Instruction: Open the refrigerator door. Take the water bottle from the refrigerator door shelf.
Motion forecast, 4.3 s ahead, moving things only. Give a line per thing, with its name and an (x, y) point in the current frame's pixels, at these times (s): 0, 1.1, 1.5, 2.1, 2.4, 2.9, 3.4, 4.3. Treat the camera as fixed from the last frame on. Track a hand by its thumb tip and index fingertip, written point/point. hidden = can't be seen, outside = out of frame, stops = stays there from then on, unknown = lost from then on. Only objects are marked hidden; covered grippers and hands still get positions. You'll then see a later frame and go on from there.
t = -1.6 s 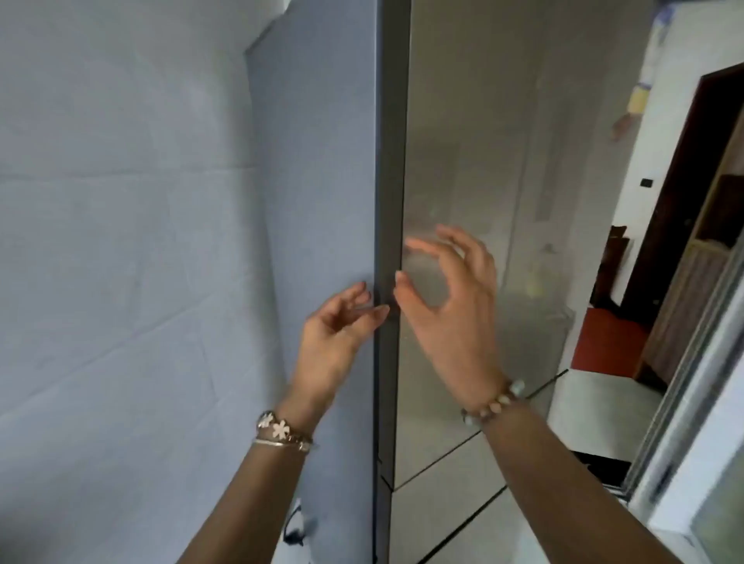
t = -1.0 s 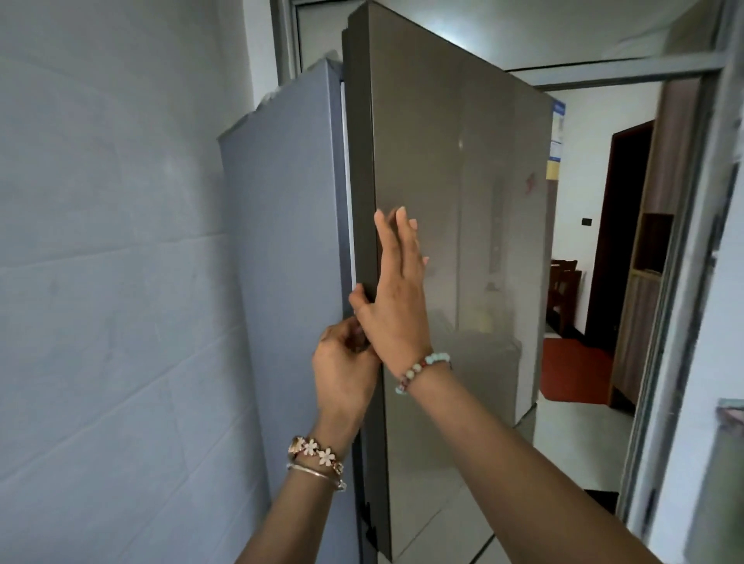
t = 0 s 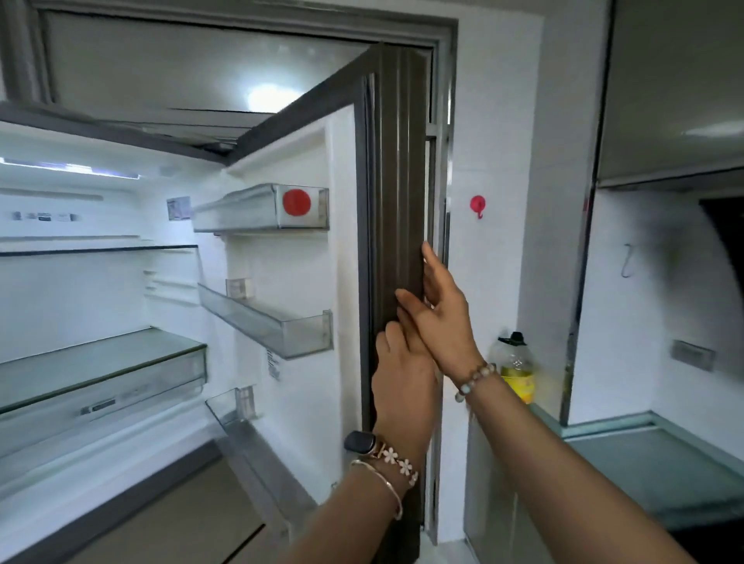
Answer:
grey refrigerator door: (316, 302) (359, 281) stops
clear unlabeled water bottle with red cap: (265, 206) (265, 206) (265, 206) (265, 206) (314, 208) (363, 210) (361, 198) (267, 131)
left hand: (420, 368)/(402, 328) (477, 291)/(476, 280) (261, 303)/(272, 295) (246, 195)/(257, 195) (293, 145)/(303, 149) (338, 204)/(341, 194) (349, 204)/(348, 190) (270, 169)/(263, 170)
right hand: (402, 297)/(424, 249) (487, 247)/(482, 232) (389, 271)/(365, 264) (355, 200)/(336, 193) (371, 128)/(361, 124) (369, 213)/(374, 196) (365, 206)/(376, 200) (265, 75)/(261, 83)

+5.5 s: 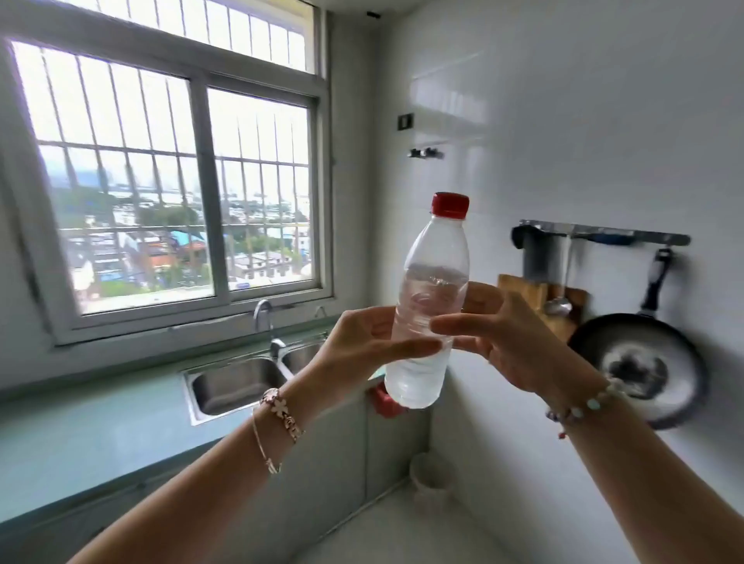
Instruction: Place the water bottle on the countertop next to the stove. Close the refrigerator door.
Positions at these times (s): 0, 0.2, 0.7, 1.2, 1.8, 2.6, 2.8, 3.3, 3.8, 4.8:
clear unlabeled water bottle with red cap: (429, 305) (226, 300) outside outside outside outside outside outside outside hidden
left hand: (413, 346)/(412, 323) (215, 343)/(218, 320) outside outside outside outside unknown
right hand: (413, 322)/(406, 291) (209, 323)/(204, 294) outside outside outside outside outside outside outside unknown

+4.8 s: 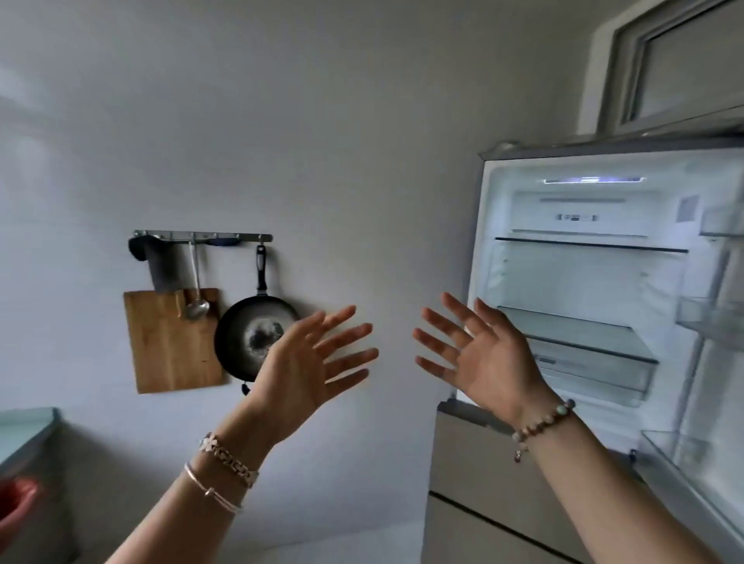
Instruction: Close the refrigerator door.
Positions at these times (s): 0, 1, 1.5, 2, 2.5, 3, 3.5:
grey refrigerator door: (718, 349) (718, 349) outside outside (565, 294) (552, 284) (543, 278)
left hand: (338, 316)/(365, 310) outside outside outside (459, 318)/(470, 302) (442, 294)/(453, 285) (446, 291)/(457, 283)
right hand: (476, 307)/(446, 299) outside outside outside (465, 265)/(464, 234) (454, 256)/(450, 238) (459, 249)/(457, 233)

